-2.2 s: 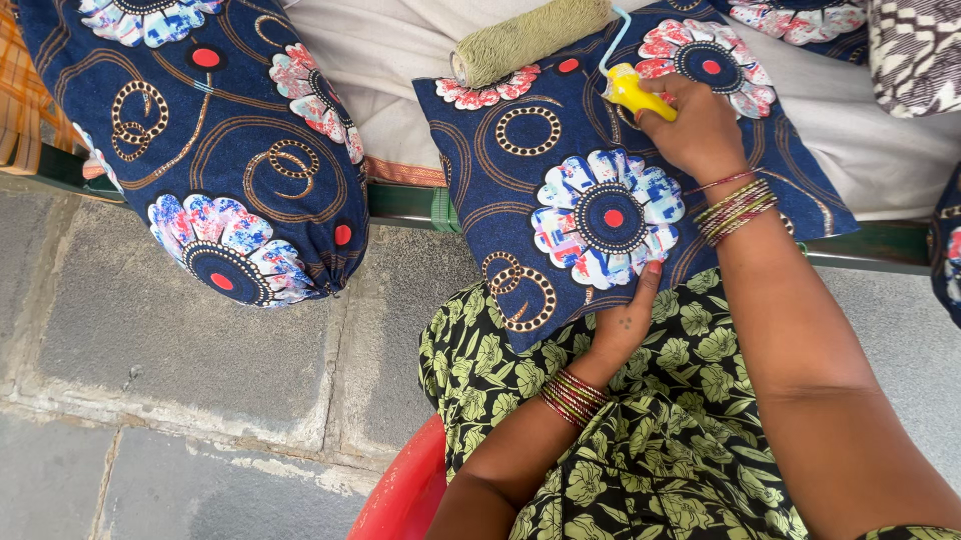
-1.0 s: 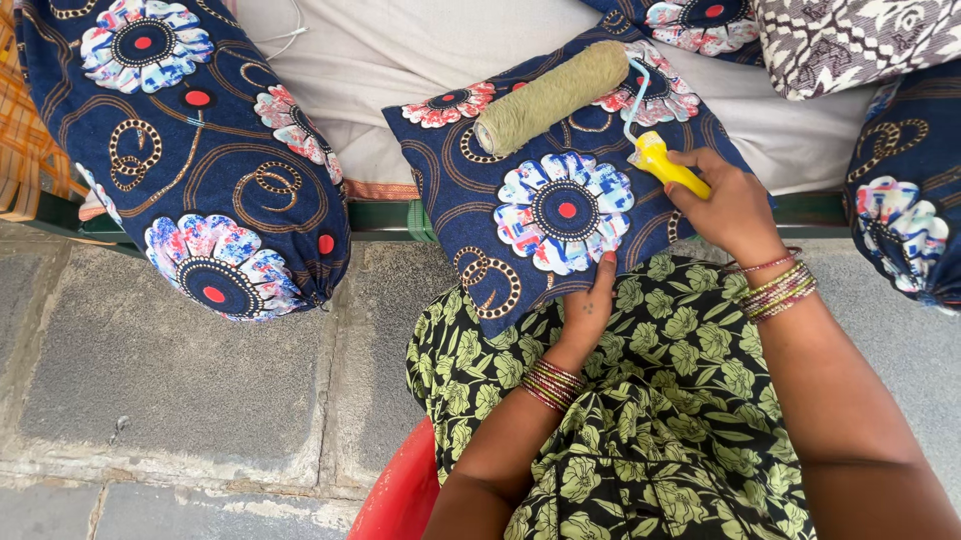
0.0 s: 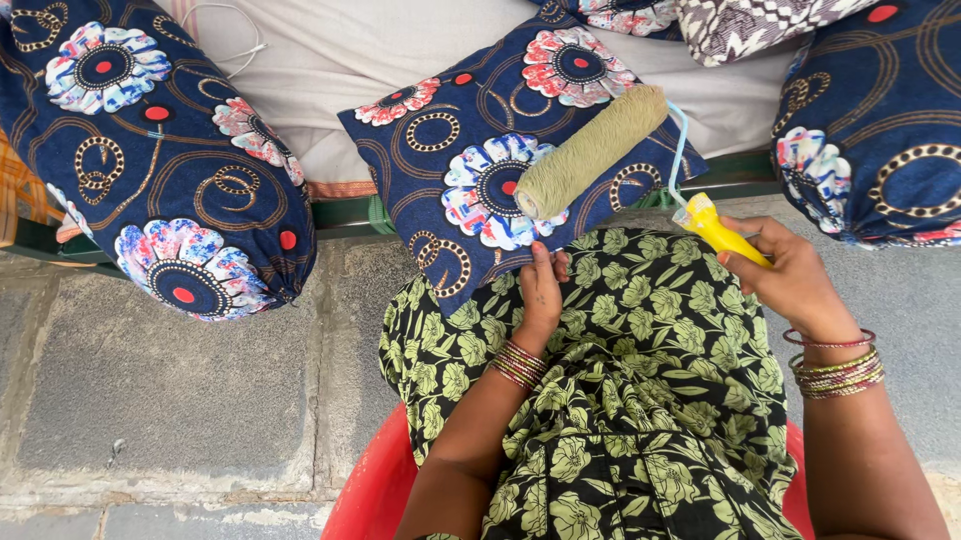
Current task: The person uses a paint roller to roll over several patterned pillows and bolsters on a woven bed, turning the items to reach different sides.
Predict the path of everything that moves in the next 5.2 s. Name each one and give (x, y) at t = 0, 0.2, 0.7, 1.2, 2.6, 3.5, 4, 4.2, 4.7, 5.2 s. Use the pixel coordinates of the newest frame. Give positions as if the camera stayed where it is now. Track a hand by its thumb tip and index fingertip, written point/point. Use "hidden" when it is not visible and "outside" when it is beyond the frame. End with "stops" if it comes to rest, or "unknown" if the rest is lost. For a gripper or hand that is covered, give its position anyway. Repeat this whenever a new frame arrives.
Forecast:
paint roller with yellow handle: (601, 145) (615, 162) (647, 209) (630, 226) (543, 101) (524, 41) (548, 53) (560, 64) (588, 98) (606, 132)
small square navy floral pillow: (514, 158) (515, 158) (511, 158) (473, 179) (489, 181) stops
left hand: (535, 246)/(567, 267) (534, 248)/(568, 266) (540, 220)/(567, 230) (452, 250)/(452, 237) (593, 256)/(598, 285) (596, 256)/(600, 287) (596, 255)/(602, 286) (596, 254)/(603, 282) (602, 260)/(600, 273) (604, 266)/(595, 280)
right hand: (721, 261)/(721, 226) (738, 280)/(738, 245) (767, 329)/(769, 296) (789, 351)/(788, 310) (646, 201)/(649, 172) (604, 115)/(611, 92) (636, 132)/(641, 110) (652, 148)/(655, 126) (673, 202)/(678, 177) (692, 254)/(697, 224)

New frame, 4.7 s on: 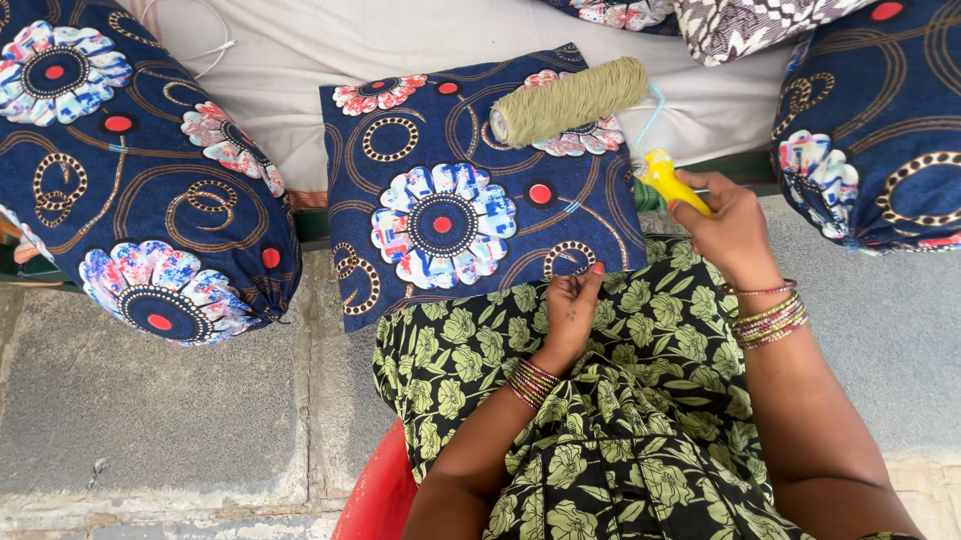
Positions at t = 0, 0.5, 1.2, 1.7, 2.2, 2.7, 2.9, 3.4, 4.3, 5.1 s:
paint roller with yellow handle: (581, 99) (602, 136) (626, 199) (636, 250) (640, 267) (581, 204) (569, 173) (552, 114) (501, 49) (531, 59)
left hand: (599, 268)/(597, 280) (600, 273)/(591, 288) (609, 286)/(601, 291) (596, 291)/(600, 278) (589, 302)/(595, 282) (610, 289)/(608, 271) (608, 286)/(609, 272) (587, 269)/(585, 280) stops
right hand: (672, 207)/(676, 180) (693, 263)/(698, 231) (732, 346)/(739, 311) (752, 394)/(756, 359) (783, 419)/(786, 377) (705, 341)/(709, 303) (687, 301)/(690, 267) (654, 228)/(659, 197) (588, 123)/(592, 104) (620, 145)/(624, 123)

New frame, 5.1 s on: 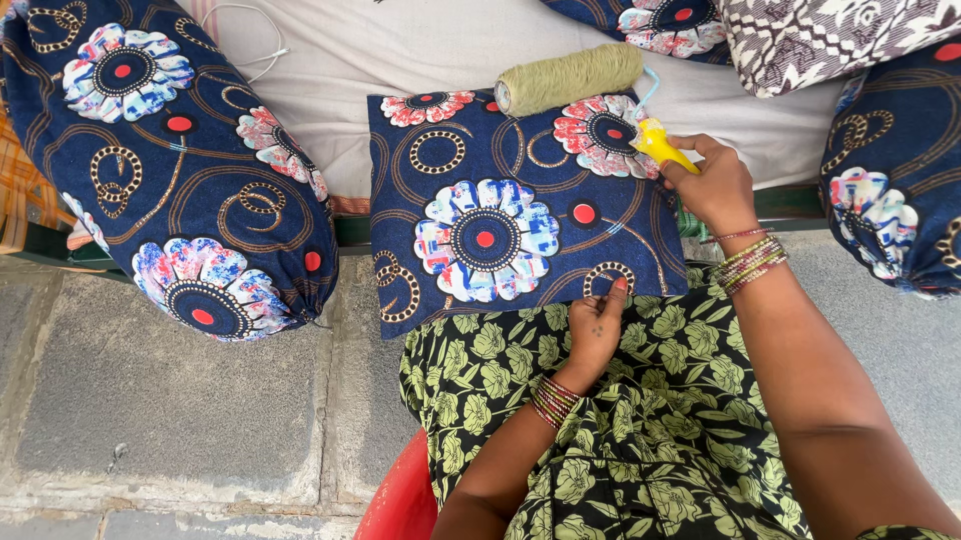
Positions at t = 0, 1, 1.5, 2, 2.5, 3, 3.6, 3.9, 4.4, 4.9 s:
paint roller with yellow handle: (580, 77) (640, 179) (670, 237) (688, 292) (708, 249) (835, 156) (721, 117) (701, 105) (642, 151) (596, 141)
small square navy floral pillow: (524, 202) (515, 204) (508, 200) (513, 203) (514, 198) (500, 162) (492, 156) (494, 153) (509, 173) (504, 174)
left hand: (623, 283)/(630, 305) (631, 299)/(622, 312) (601, 301)/(603, 290) (552, 285)/(570, 304) (519, 244)/(531, 233) (550, 105)/(592, 116) (594, 195)/(563, 156) (585, 200)/(577, 186) (615, 260)/(602, 259) (621, 274)/(627, 260)
right hand: (664, 167)/(669, 145) (733, 326)/(740, 295) (778, 383)/(789, 355) (815, 427)/(827, 396) (850, 422)/(866, 387) (924, 397)/(945, 363) (807, 304)/(813, 270) (784, 283)/(790, 252) (744, 311)/(747, 279) (687, 265)/(692, 239)

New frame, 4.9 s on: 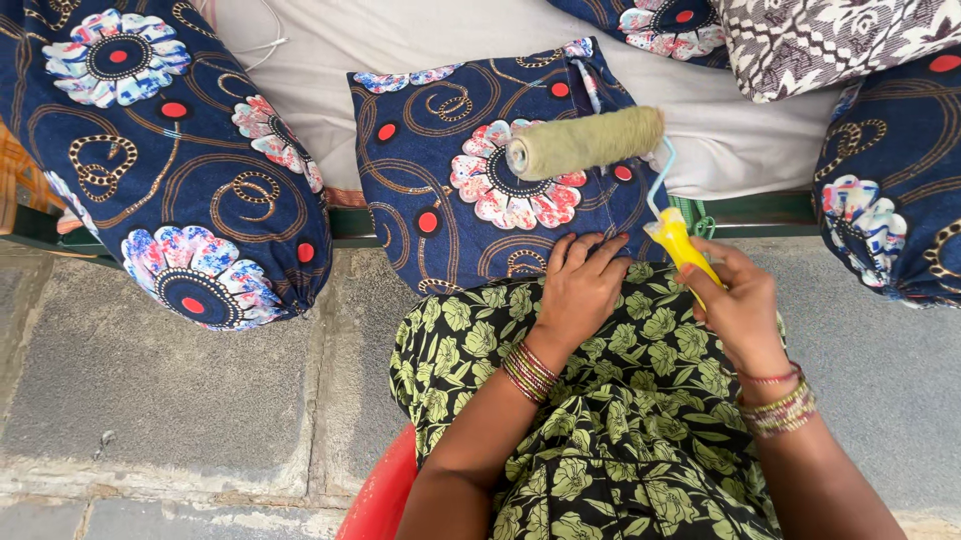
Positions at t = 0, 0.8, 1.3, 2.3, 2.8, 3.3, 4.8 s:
paint roller with yellow handle: (598, 141) (564, 75) (540, 44) (566, 62) (597, 116) (630, 156) (637, 215)
left hand: (618, 275)/(625, 262) (620, 276)/(628, 265) (624, 263)/(632, 254) (623, 261)/(631, 250) (621, 266)/(626, 255) (590, 268)/(589, 273) (513, 239)/(518, 258)
right hand: (684, 268)/(690, 243) (648, 178)/(655, 157) (619, 129)/(625, 112) (645, 156)/(652, 137) (673, 230)/(684, 208) (702, 300)/(716, 274) (759, 342)/(768, 314)

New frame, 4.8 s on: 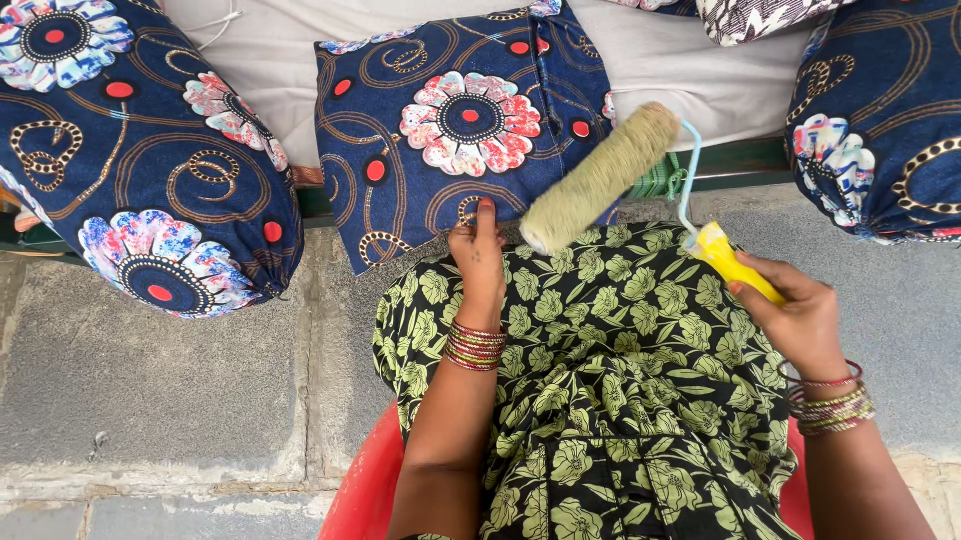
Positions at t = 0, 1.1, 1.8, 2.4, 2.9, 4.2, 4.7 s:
paint roller with yellow handle: (608, 170) (516, 43) (482, 2) (497, 6) (514, 31) (602, 148) (621, 202)
left hand: (486, 202)/(492, 222) (497, 213)/(504, 238) (500, 213)/(511, 235) (534, 203)/(546, 228) (555, 205)/(573, 230) (505, 214)/(526, 230) (499, 214)/(514, 239)
right hand: (734, 286)/(741, 258) (612, 143)/(617, 121) (563, 80)/(571, 63) (574, 94)/(588, 73) (592, 133)/(607, 110) (689, 290)/(700, 254) (728, 330)/(743, 283)

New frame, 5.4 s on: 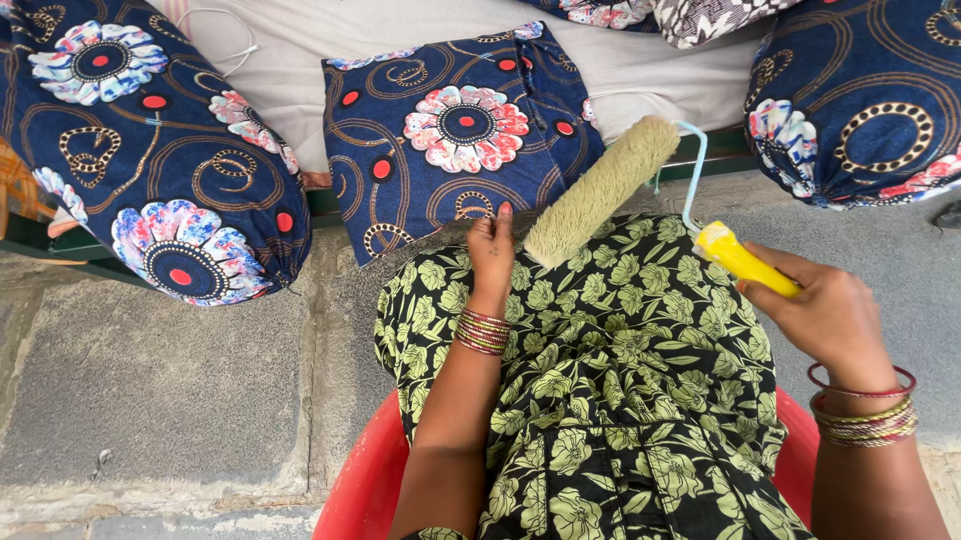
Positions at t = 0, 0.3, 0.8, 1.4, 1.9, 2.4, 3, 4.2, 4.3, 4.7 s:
paint roller with yellow handle: (610, 183) (558, 160) (504, 104) (452, 51) (416, 27) (409, 28) (436, 46) (518, 128) (525, 136) (558, 165)
left hand: (507, 207)/(505, 235) (513, 222)/(513, 212) (511, 212)/(516, 230) (488, 195)/(501, 216) (496, 195)/(497, 230) (511, 192)/(490, 163) (517, 203)/(494, 170) (445, 224)/(440, 222) (441, 227)/(441, 223) (443, 222)/(454, 219)
right hand: (741, 287)/(753, 244) (677, 258)/(678, 216) (598, 204)/(593, 170) (537, 124)/(532, 96) (491, 85)/(487, 61) (480, 84)/(478, 61) (514, 125)/(508, 93) (615, 242)/(610, 204) (626, 247)/(622, 210) (678, 257)/(673, 220)

